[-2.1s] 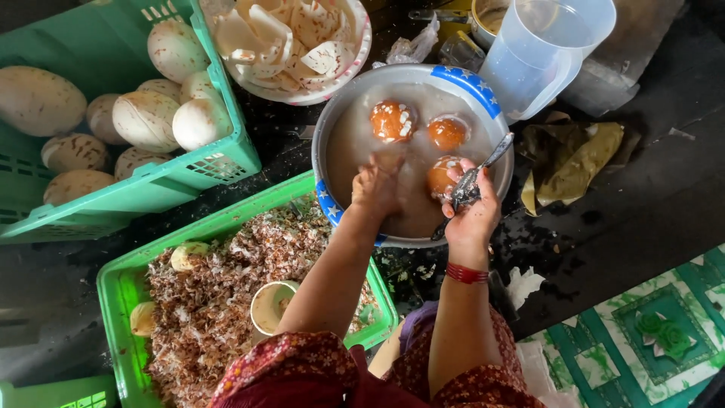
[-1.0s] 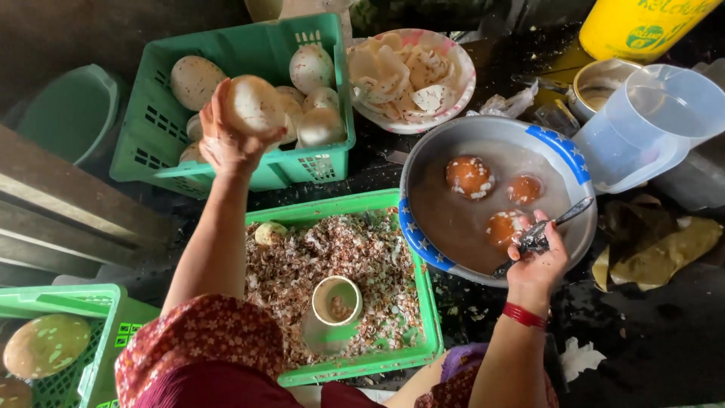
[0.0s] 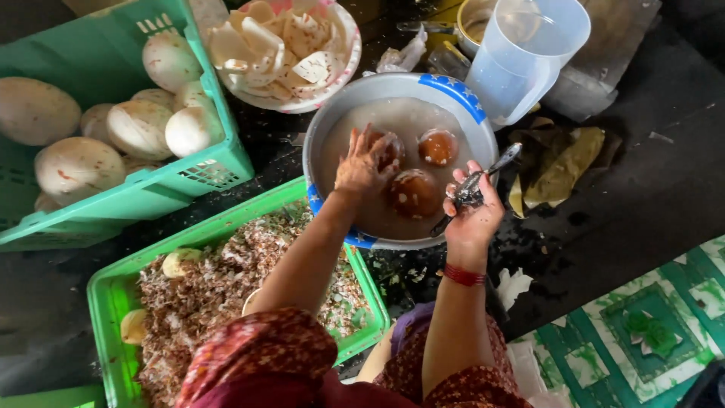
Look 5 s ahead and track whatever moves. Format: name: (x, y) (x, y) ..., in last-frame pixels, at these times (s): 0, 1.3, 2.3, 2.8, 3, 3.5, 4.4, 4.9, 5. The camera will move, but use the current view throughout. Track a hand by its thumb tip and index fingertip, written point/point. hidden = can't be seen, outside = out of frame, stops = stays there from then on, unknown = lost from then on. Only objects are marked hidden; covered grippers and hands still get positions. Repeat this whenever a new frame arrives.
metal peeler with dark handle: (478, 184) (452, 171) (479, 162) (483, 163) (456, 169) (458, 170) (462, 166) (392, 271) (379, 269)
brown coconut with white patches: (383, 148) (356, 146) (356, 146) (356, 146) (365, 140) (380, 124) (397, 162) (271, 389) outside
brown coconut with white patches: (415, 193) (398, 155) (407, 167) (393, 169) outside stops
left hand: (396, 174)/(391, 136) (368, 132)/(386, 133) (414, 158)/(412, 133) (431, 178)/(414, 149) (402, 160)/(390, 131) (381, 119)/(365, 112) (400, 156)/(391, 118) (341, 356)/(302, 297) (363, 371)/(331, 311)
right hand: (490, 174)/(475, 163) (454, 165)/(448, 157) (479, 157)/(461, 165) (468, 163)/(476, 155) (455, 163)/(451, 149) (454, 167)/(450, 156) (450, 175)/(460, 158) (406, 292)/(396, 262) (394, 290)/(389, 278)

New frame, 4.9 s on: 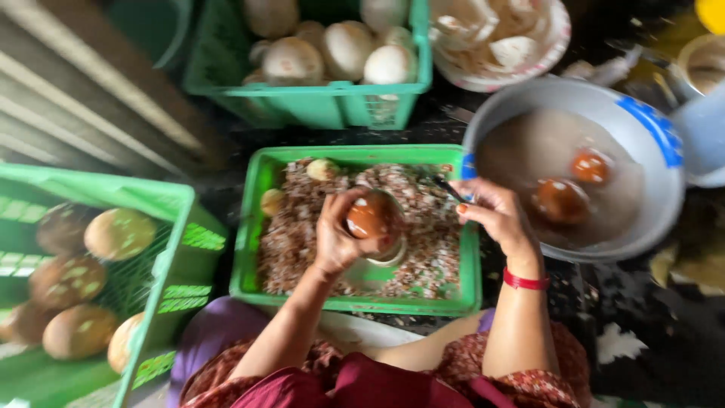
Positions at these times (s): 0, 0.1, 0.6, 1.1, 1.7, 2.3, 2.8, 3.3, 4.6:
metal peeler with dark handle: (451, 190) (434, 191) (459, 219) (368, 177) (346, 182) (289, 225) hidden hidden (332, 209)
brown coconut with white patches: (372, 218) (377, 242) (398, 250) (305, 265) (301, 252) (294, 243) (322, 236) (314, 249) (305, 243)
left hand: (394, 244)/(370, 189) (409, 263)/(395, 205) (425, 251)/(416, 174) (353, 262)/(293, 195) (351, 255)/(308, 187) (348, 238)/(314, 193) (361, 247)/(318, 190) (350, 239)/(320, 190) (341, 234)/(313, 180)
right hand: (460, 210)/(456, 185) (443, 212)/(440, 203) (453, 191)/(441, 209) (363, 192)/(362, 192) (343, 195)/(340, 202) (313, 227)/(313, 219) (329, 183)/(340, 181) (330, 198)/(332, 203) (319, 216)/(320, 213)

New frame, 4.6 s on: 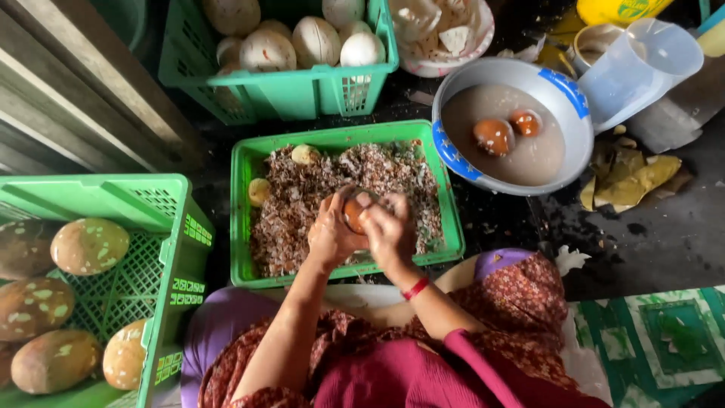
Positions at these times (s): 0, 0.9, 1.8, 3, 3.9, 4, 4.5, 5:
metal peeler with dark handle: (372, 202) (376, 169) (350, 182) (382, 177) (381, 173) (376, 185) (347, 210) (377, 190)
left hand: (374, 229)/(354, 180) (380, 240)/(352, 182) (373, 227)/(351, 180) (383, 249)/(361, 196) (377, 241)/(358, 187) (374, 236)/(358, 189) (375, 236)/(350, 182) (379, 241)/(360, 189)
right hand: (359, 207)/(360, 204) (376, 181)/(368, 184) (361, 196)/(362, 200) (374, 180)/(375, 189) (378, 184)/(371, 192) (376, 196)/(371, 202) (364, 217)/(363, 218) (369, 196)/(367, 201)

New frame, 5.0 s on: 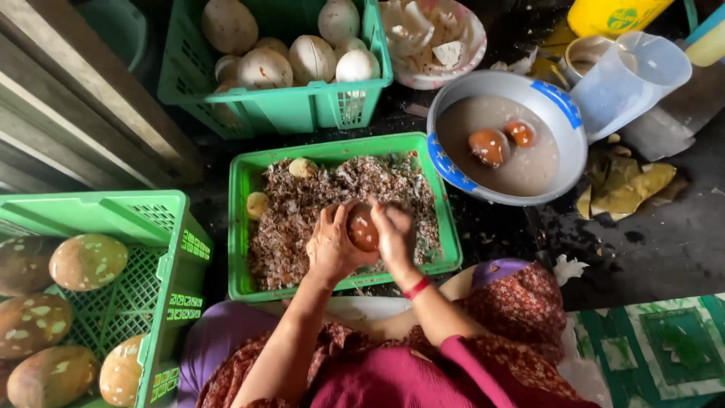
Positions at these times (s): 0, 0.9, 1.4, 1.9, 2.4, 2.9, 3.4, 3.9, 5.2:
metal peeler with dark handle: (373, 201) (380, 195) (350, 202) (348, 206) (378, 187) (385, 186) (359, 194) (339, 207) (352, 205)
brown coconut with white patches: (362, 227) (369, 234) (358, 217) (356, 224) (365, 218) (369, 226) (360, 224) (353, 213) (355, 221)
left hand: (377, 251)/(357, 199) (372, 246)/(363, 200) (379, 245)/(352, 194) (375, 240)/(357, 197) (378, 250)/(356, 194) (381, 250)/(361, 193) (375, 244)/(353, 194) (367, 225)/(351, 193) (379, 247)/(352, 197)
right hand: (365, 207)/(363, 211) (375, 200)/(372, 210) (364, 215)/(360, 209) (358, 217)/(357, 213) (375, 199)/(375, 211) (388, 195)/(381, 202) (368, 211)/(369, 210) (357, 218)/(356, 213) (364, 215)/(363, 223)

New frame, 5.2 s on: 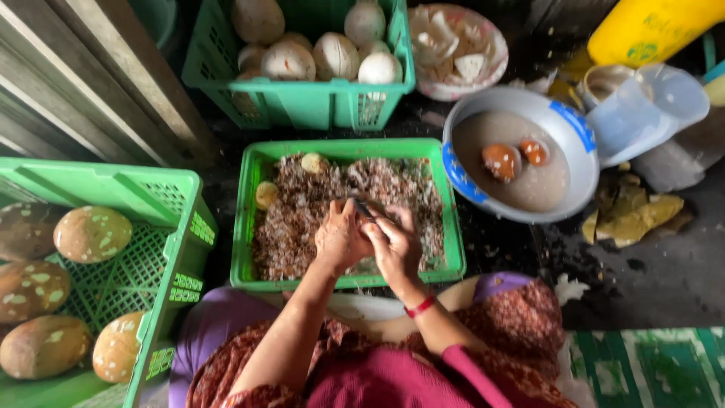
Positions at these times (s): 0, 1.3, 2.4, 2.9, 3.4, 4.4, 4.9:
metal peeler with dark handle: (364, 211) (361, 209) (386, 212) (400, 190) (400, 206) (373, 197) (385, 204)
brown coconut with white patches: (365, 227) (361, 225) (373, 222) (380, 224) (380, 236) (373, 224) (375, 225)
left hand: (386, 255)/(364, 203) (379, 230)/(364, 202) (386, 246)/(371, 198) (387, 254)/(374, 201) (385, 250)/(381, 203) (387, 252)/(374, 199) (389, 253)/(372, 201)
right hand: (376, 222)/(373, 230) (373, 219)/(371, 220) (385, 219)/(380, 216) (396, 206)/(388, 211) (397, 205)/(388, 216) (384, 211)/(381, 216) (384, 209)/(380, 206)

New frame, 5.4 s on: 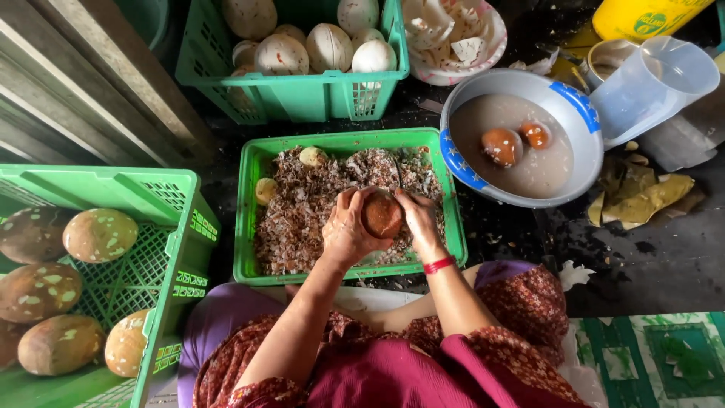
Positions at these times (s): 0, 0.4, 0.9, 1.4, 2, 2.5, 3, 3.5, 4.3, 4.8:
metal peeler with dark handle: (399, 179) (395, 178) (401, 176) (395, 193) (359, 201) (384, 190) (385, 177) (362, 188) (364, 189) (381, 183)
right hand: (394, 195)/(388, 204) (390, 189)/(384, 195) (400, 185)/(396, 204) (387, 200)/(382, 194) (376, 209)/(377, 214) (378, 194)/(377, 200) (382, 185)/(381, 195) (375, 203)/(379, 209) (378, 205)/(379, 195) (377, 190)/(377, 198)

